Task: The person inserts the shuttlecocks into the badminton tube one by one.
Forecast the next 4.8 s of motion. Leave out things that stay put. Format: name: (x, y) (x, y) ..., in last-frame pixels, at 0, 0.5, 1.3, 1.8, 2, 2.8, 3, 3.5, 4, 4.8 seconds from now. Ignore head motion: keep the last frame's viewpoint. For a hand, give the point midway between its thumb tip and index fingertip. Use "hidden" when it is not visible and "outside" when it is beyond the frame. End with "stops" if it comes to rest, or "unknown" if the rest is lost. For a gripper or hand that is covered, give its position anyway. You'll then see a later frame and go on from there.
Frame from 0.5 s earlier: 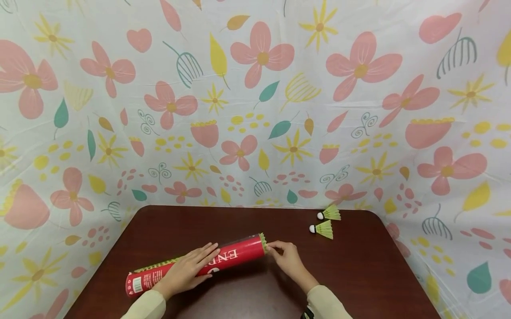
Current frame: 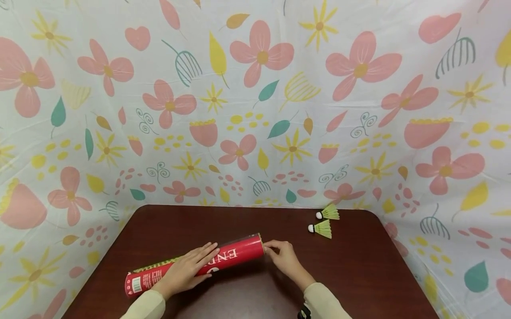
yellow shuttlecock: (322, 229) (322, 229) (322, 229) (322, 229) (322, 229) (315, 231) (310, 232) (298, 234) (288, 237) (274, 241)
right hand: (270, 248) (274, 246) (328, 223) (344, 228) (340, 232) (332, 236) (328, 237) (315, 240) (306, 243) (292, 248)

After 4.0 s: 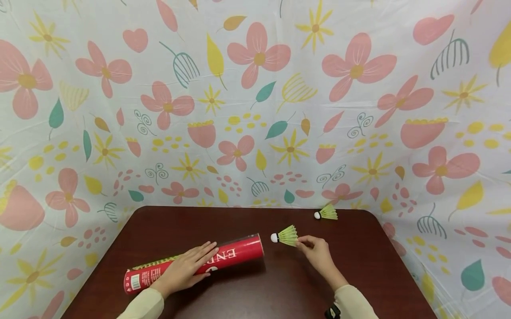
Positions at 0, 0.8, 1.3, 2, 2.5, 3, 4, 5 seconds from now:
yellow shuttlecock: (286, 237) (272, 241) (268, 242) (265, 241) hidden hidden hidden hidden
right hand: (304, 243) (290, 248) (282, 248) (278, 247) (273, 248) (275, 252) (325, 211) (344, 215)

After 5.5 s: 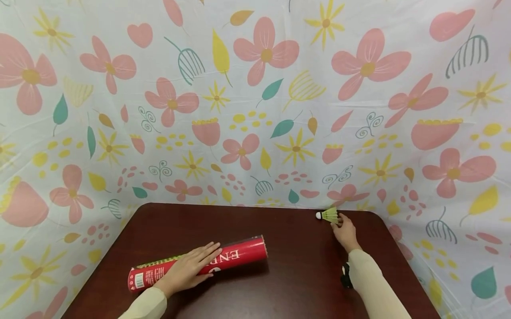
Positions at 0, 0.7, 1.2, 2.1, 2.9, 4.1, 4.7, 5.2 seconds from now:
yellow shuttlecock: (328, 214) (323, 220) (317, 219) (297, 222) (280, 235) (268, 241) (266, 240) hidden
right hand: (345, 219) (339, 224) (336, 224) (317, 227) (300, 241) (282, 249) (277, 250) (275, 250)

